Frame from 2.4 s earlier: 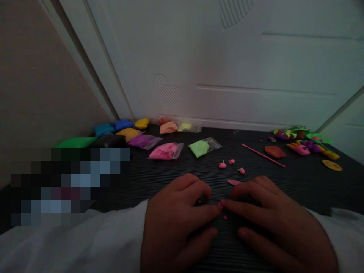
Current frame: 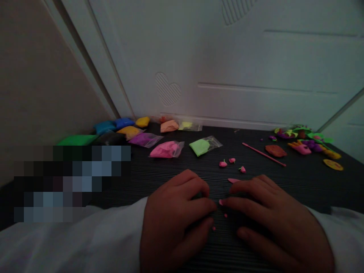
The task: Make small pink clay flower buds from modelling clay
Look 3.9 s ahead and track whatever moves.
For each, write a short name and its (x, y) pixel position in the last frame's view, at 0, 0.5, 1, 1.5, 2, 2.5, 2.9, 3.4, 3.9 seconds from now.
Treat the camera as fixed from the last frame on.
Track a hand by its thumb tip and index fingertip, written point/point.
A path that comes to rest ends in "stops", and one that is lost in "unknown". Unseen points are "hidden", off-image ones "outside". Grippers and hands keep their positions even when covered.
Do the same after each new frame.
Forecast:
left hand: (209, 219)/(220, 216) (209, 225)/(225, 208) (209, 221)/(217, 211) (210, 223)/(217, 212) (207, 215)/(215, 212) (205, 214)/(217, 208) (216, 222)/(221, 187) (228, 248)/(221, 176) (214, 236)/(219, 178)
right hand: (238, 228)/(221, 204) (237, 228)/(220, 203) (237, 232)/(218, 199) (237, 229)/(220, 201) (237, 236)/(216, 202) (236, 238)/(215, 200) (235, 236)/(220, 189) (233, 247)/(220, 187) (237, 235)/(221, 191)

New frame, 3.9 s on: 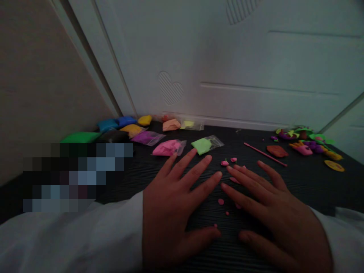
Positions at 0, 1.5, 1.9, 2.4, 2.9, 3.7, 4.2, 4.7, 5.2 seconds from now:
left hand: (215, 232)/(221, 176) (206, 221)/(191, 229) (207, 221)/(192, 228) (206, 222)/(192, 230) (216, 233)/(225, 202) (219, 242)/(225, 208) (219, 244)/(225, 206) (218, 240)/(225, 205) (215, 255)/(227, 226)
right hand: (238, 232)/(223, 189) (241, 235)/(224, 220) (244, 228)/(224, 213) (243, 229)/(225, 219) (246, 230)/(235, 226) (247, 227)/(235, 225) (246, 228)/(236, 226) (247, 226)/(229, 217) (247, 229)/(224, 218)

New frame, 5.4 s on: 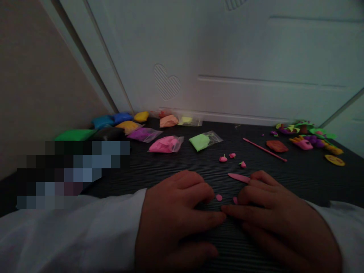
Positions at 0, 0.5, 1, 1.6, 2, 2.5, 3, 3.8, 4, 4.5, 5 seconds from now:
left hand: (213, 253)/(227, 220) (214, 254)/(225, 221) (212, 240)/(217, 217) (217, 256)/(228, 214) (217, 256)/(227, 215) (216, 258)/(228, 214) (217, 262)/(230, 207) (218, 261)/(231, 211) (217, 257)/(230, 211) (216, 251)/(229, 213) (218, 254)/(226, 214)
right hand: (247, 222)/(221, 214) (251, 219)/(225, 212) (251, 219)/(228, 218) (247, 223)/(227, 220) (247, 223)/(227, 217) (250, 218)/(234, 218) (259, 200)/(242, 197) (252, 219)/(226, 212) (252, 220)/(227, 217) (250, 218)/(227, 213) (246, 219)/(225, 210)

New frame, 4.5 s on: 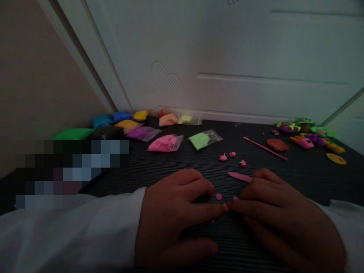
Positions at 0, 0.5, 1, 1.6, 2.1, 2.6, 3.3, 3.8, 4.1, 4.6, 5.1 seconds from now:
left hand: (215, 251)/(228, 212) (217, 253)/(225, 213) (217, 252)/(229, 211) (217, 254)/(230, 210) (217, 256)/(231, 210) (216, 254)/(230, 206) (215, 254)/(228, 210) (215, 259)/(229, 211) (216, 252)/(228, 210) stops
right hand: (250, 218)/(227, 212) (245, 219)/(224, 209) (249, 219)/(226, 214) (249, 211)/(229, 205) (250, 211)/(229, 205) (250, 210)/(229, 204) (248, 215)/(228, 209) (251, 221)/(226, 217) (250, 222)/(225, 217) (247, 220)/(223, 214) (247, 220)/(223, 212)

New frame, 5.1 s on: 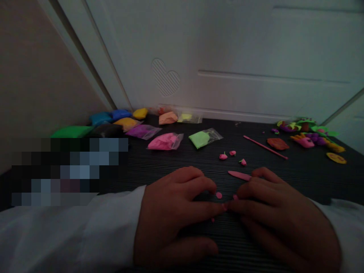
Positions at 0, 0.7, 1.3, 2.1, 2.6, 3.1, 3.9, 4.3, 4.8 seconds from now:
left hand: (216, 253)/(228, 213) (213, 242)/(223, 216) (210, 246)/(213, 228) (201, 249)/(217, 228) (200, 247)/(207, 235) (198, 235)/(202, 234) (198, 230)/(203, 230) (198, 229)/(205, 231) (199, 239)/(207, 233)
right hand: (247, 219)/(224, 211) (247, 221)/(224, 216) (249, 217)/(226, 210) (249, 217)/(225, 208) (236, 231)/(219, 227) (225, 225)/(212, 226) (225, 230)/(210, 227) (230, 230)/(211, 221) (228, 233)/(214, 231)

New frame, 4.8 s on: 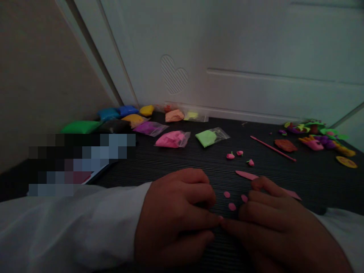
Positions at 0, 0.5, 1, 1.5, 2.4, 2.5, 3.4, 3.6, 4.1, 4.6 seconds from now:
left hand: (211, 236)/(217, 230) (211, 244)/(217, 232) (211, 243)/(221, 229) (205, 196)/(216, 197) (209, 195)/(214, 199) (209, 197)/(215, 201) (208, 192)/(217, 194) (208, 191)/(216, 194) (208, 192)/(217, 195) (205, 200)/(215, 206)
right hand: (240, 232)/(224, 229) (242, 231)/(223, 223) (246, 224)/(229, 223) (243, 232)/(220, 225) (243, 223)/(225, 222) (243, 222)/(222, 218) (233, 232)/(212, 204) (234, 229)/(213, 208) (236, 224)/(215, 203) (234, 220)/(213, 206)

